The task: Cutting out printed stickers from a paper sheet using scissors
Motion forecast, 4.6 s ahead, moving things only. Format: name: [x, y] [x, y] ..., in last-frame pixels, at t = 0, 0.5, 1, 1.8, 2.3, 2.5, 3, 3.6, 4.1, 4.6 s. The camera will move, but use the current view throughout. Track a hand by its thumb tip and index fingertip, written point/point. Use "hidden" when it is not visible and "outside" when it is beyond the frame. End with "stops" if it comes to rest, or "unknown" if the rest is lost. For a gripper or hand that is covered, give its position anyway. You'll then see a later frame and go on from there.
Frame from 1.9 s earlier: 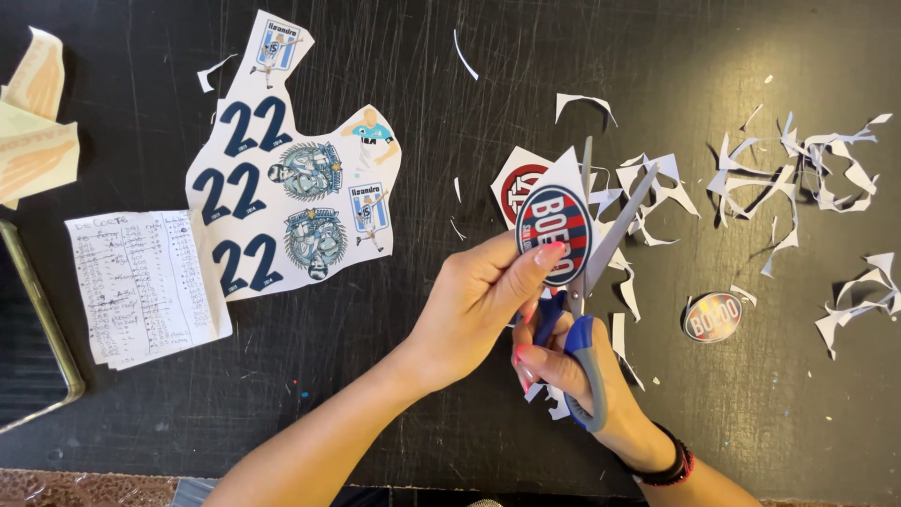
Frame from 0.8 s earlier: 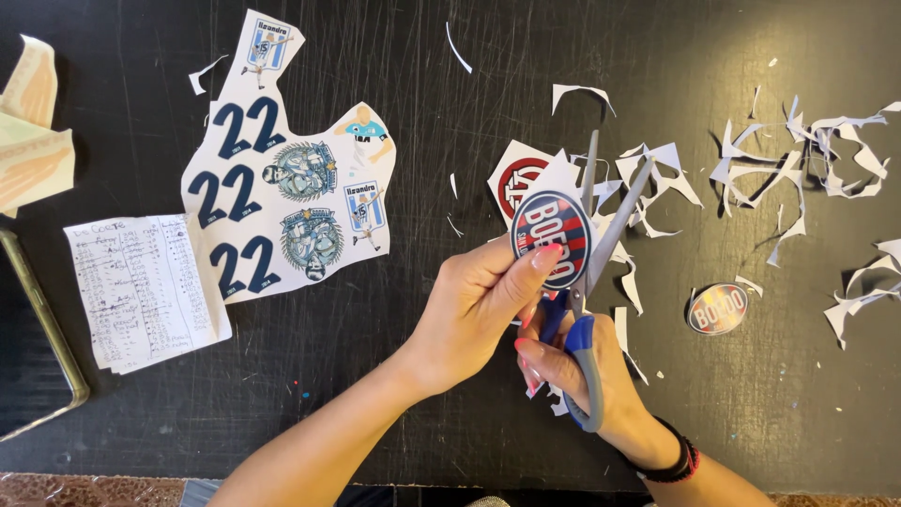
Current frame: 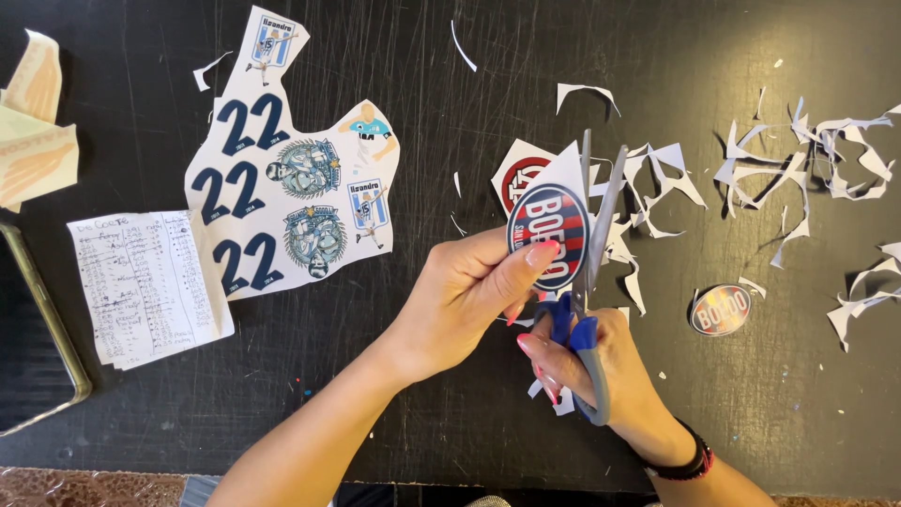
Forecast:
blue and grey scissors: [580, 293] [580, 292] [578, 290] [590, 280] [617, 280] [616, 279] [611, 280] [608, 279] [604, 280] [595, 282]
oval red and blue BOEDO sticker: [548, 237] [541, 238] [532, 242] [551, 219] [584, 255] [583, 254] [578, 245] [568, 239] [559, 232] [545, 226]
left hand: [542, 256]/[530, 296] [532, 257]/[516, 295] [527, 261]/[497, 304] [513, 272]/[529, 293] [575, 281]/[551, 329] [572, 279]/[550, 329] [558, 269]/[532, 311] [542, 259]/[524, 301] [527, 244]/[506, 288] [511, 229]/[485, 281]
right hand: [522, 338]/[548, 372] [519, 337]/[559, 380] [520, 341]/[570, 388] [531, 329]/[559, 364] [554, 334]/[551, 338] [556, 330]/[552, 341] [552, 326]/[562, 351] [548, 325]/[566, 354] [543, 326]/[570, 363] [539, 329]/[576, 369]

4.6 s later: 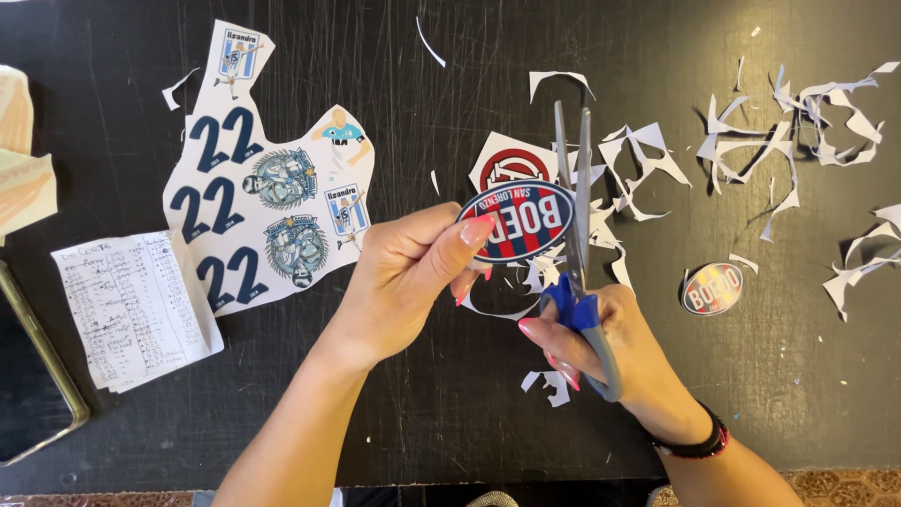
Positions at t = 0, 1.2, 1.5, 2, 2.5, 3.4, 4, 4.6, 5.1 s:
blue and grey scissors: [577, 272] [560, 288] [557, 289] [577, 266] [664, 267] [556, 291] [566, 301] stops
oval red and blue BOEDO sticker: [514, 221] [476, 219] [470, 219] [457, 208] [526, 270] [505, 214] [528, 239] stops
left hand: [478, 227]/[460, 281] [430, 203]/[428, 257] [424, 198]/[423, 253] [412, 189]/[417, 236] [502, 258]/[498, 280] [499, 233]/[526, 227] [520, 256]/[526, 293] [521, 259]/[511, 301] [522, 261]/[512, 299]
right hand: [524, 323]/[565, 362] [515, 340]/[561, 373] [512, 343]/[557, 371] [525, 332]/[553, 370] [542, 292]/[571, 339] [501, 344]/[508, 372] [500, 342]/[512, 374] [506, 335]/[518, 370] [505, 330]/[520, 375]

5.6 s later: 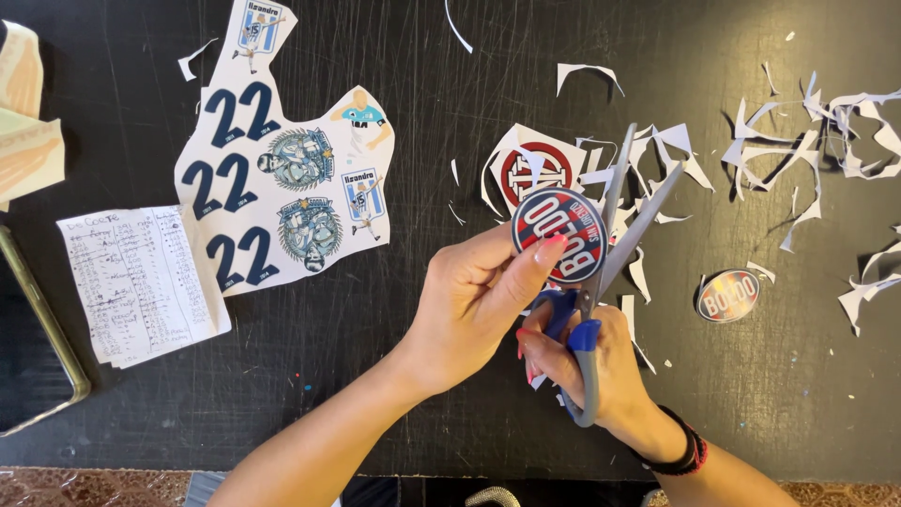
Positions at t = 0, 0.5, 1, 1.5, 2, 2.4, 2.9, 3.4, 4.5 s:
blue and grey scissors: [586, 299] [584, 300] [584, 297] [581, 296] [728, 273] [797, 294] [807, 306] [762, 292] outside
oval red and blue BOEDO sticker: [559, 235] [558, 235] [557, 234] [554, 235] [572, 265] [630, 238] [565, 231] [610, 300] [591, 354]
oval red and blue BOEDO sticker: [728, 296] [728, 296] [728, 296] [728, 296] [728, 296] [728, 296] [728, 296] [723, 289] [645, 358]
left hand: [549, 251]/[552, 279] [551, 254]/[549, 279] [548, 253]/[558, 267] [545, 253]/[549, 279] [559, 281]/[544, 303] [458, 161]/[458, 241] [555, 254]/[559, 203] [589, 311]/[586, 306] [605, 371]/[612, 349]
right hand: [522, 333]/[530, 363] [520, 326]/[532, 364] [517, 323]/[543, 376] [515, 323]/[537, 371] [592, 288]/[594, 310] [639, 262]/[647, 277] [725, 299]/[788, 266] [803, 298]/[770, 274] [767, 387]/[747, 355]

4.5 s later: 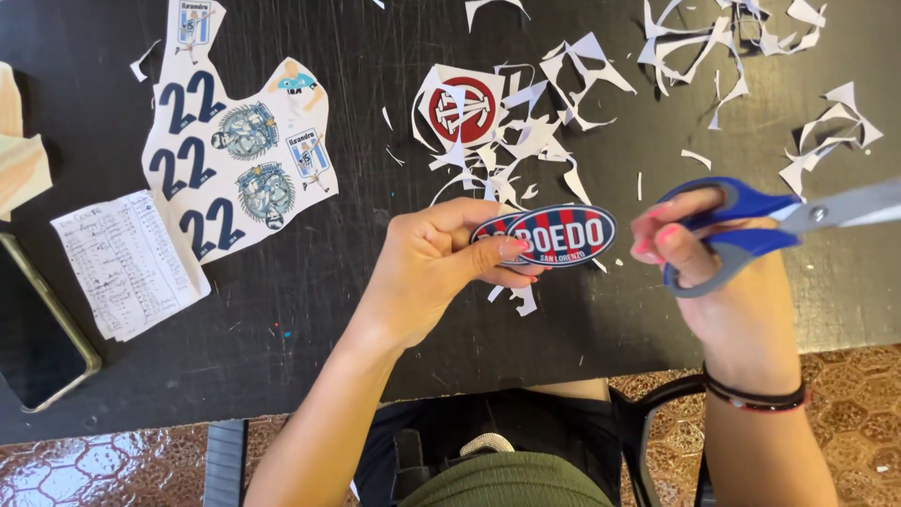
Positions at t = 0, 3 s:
blue and grey scissors: [815, 215] [684, 209]
right hand: [666, 233]/[661, 220] [621, 240]/[612, 231]

